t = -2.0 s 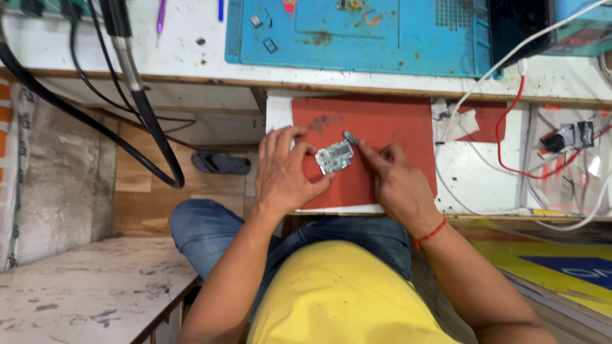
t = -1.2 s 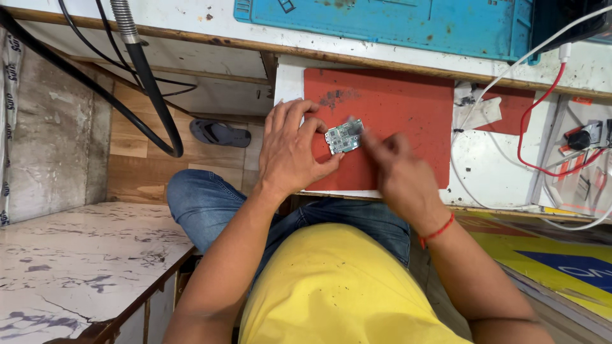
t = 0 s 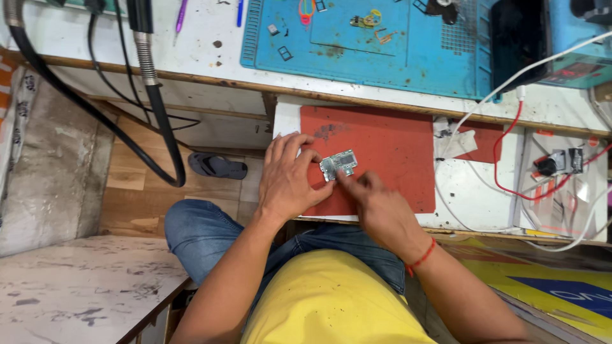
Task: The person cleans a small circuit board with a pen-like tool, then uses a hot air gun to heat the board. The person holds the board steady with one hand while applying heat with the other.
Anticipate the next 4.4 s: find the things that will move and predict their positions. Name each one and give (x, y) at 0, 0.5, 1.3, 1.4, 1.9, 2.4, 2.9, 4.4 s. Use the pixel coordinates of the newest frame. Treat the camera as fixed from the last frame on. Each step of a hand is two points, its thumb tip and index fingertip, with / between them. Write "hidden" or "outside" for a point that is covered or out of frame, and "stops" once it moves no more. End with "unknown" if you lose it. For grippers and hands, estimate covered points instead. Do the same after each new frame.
small circuit board: (338, 164) (339, 166) (334, 166) (335, 167) (321, 166) (321, 166) (336, 169) (341, 166)
small pen-like cleaning brush: (337, 169) (326, 171) (342, 159) (342, 161) (334, 164) (330, 170) (345, 165) (341, 156)
left hand: (330, 183)/(315, 162) (329, 186)/(319, 155) (329, 183)/(315, 161) (330, 183)/(315, 162) (385, 271)/(379, 234) outside (329, 188)/(316, 156) (334, 188)/(317, 168)
right hand: (362, 198)/(341, 169) (360, 198)/(335, 171) (369, 189)/(350, 164) (372, 189)/(349, 164) (359, 200)/(342, 168) (360, 195)/(337, 172) (373, 193)/(352, 163) (372, 198)/(355, 165)

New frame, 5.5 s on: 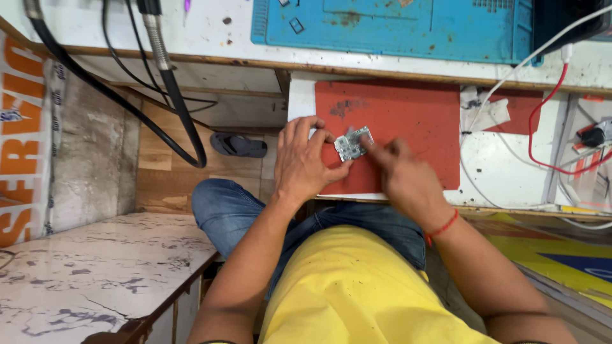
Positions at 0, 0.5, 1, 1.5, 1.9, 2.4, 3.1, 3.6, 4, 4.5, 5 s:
small pen-like cleaning brush: (358, 138) (356, 126) (360, 125) (359, 125) (357, 134) (364, 129) (367, 129) (365, 123) (356, 146) (364, 134) (360, 131)

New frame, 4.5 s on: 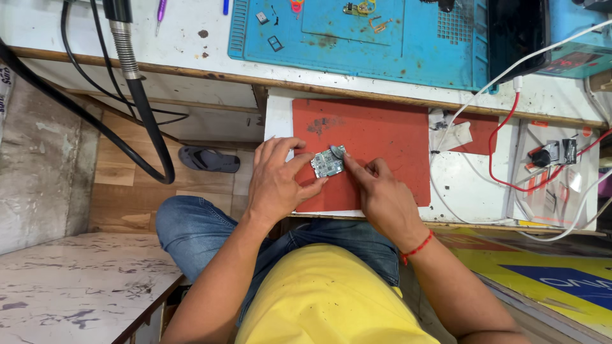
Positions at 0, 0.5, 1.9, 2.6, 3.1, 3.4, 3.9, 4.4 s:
right hand: (363, 188)/(347, 160) (364, 183)/(343, 154) (369, 186)/(352, 157) (371, 191)/(351, 161) (370, 182)/(349, 147) stops

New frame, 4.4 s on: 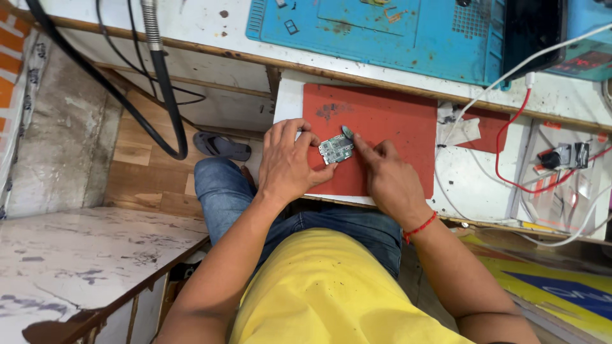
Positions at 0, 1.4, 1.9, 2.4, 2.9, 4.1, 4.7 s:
small circuit board: (336, 149) (339, 143) (339, 142) (340, 137) (336, 143) stops
small pen-like cleaning brush: (349, 134) (339, 142) (344, 147) (328, 146) (340, 143) (337, 143) (342, 137)
right hand: (372, 169)/(356, 138) (366, 171)/(347, 142) (371, 176)/(352, 146) (363, 182)/(339, 153) (365, 170)/(344, 141) (368, 172)/(345, 144) (367, 167)/(348, 139)

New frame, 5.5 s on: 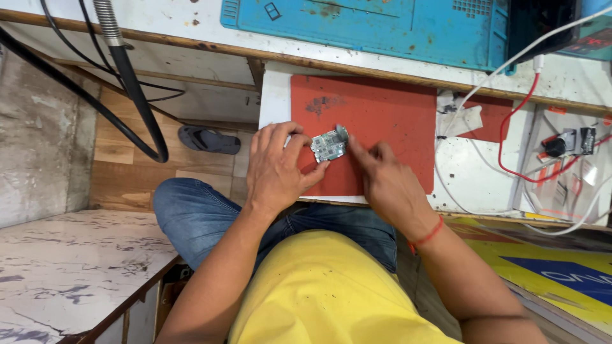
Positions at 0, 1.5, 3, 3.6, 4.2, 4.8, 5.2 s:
small pen-like cleaning brush: (344, 135) (332, 151) (339, 143) (340, 136) (337, 132) (335, 134) (343, 144)
left hand: (324, 167)/(309, 146) (324, 165)/(309, 140) (325, 165)/(310, 141) (327, 164)/(313, 140) (408, 215)/(404, 160) (438, 250)/(431, 193) (341, 171)/(322, 129)
right hand: (372, 174)/(354, 141) (362, 177)/(341, 150) (367, 174)/(344, 143) (366, 170)/(348, 139) (361, 159)/(348, 137) (360, 160)/(348, 140) (369, 172)/(350, 145)

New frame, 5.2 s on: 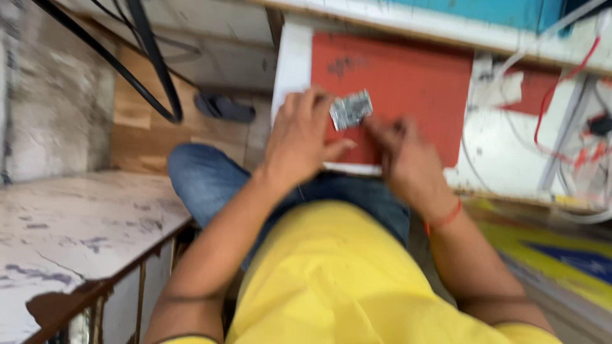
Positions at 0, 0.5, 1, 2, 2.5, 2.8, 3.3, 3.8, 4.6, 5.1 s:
small pen-like cleaning brush: (360, 115) (362, 102) (364, 93) (343, 118) (336, 124) (358, 110) (366, 93) (362, 96) (359, 111) (349, 111)
left hand: (356, 143)/(338, 98) (340, 140)/(328, 112) (342, 138)/(326, 113) (340, 138)/(324, 112) (338, 138)/(325, 106) (340, 136)/(329, 108) (341, 134)/(331, 109) stops
right hand: (386, 146)/(367, 116) (384, 139)/(370, 108) (388, 138)/(373, 103) (374, 148)/(351, 117) (373, 155)/(345, 123) (385, 145)/(367, 113) (395, 139)/(376, 103) (393, 140)/(373, 102) (390, 147)/(370, 114) (381, 143)/(359, 113)

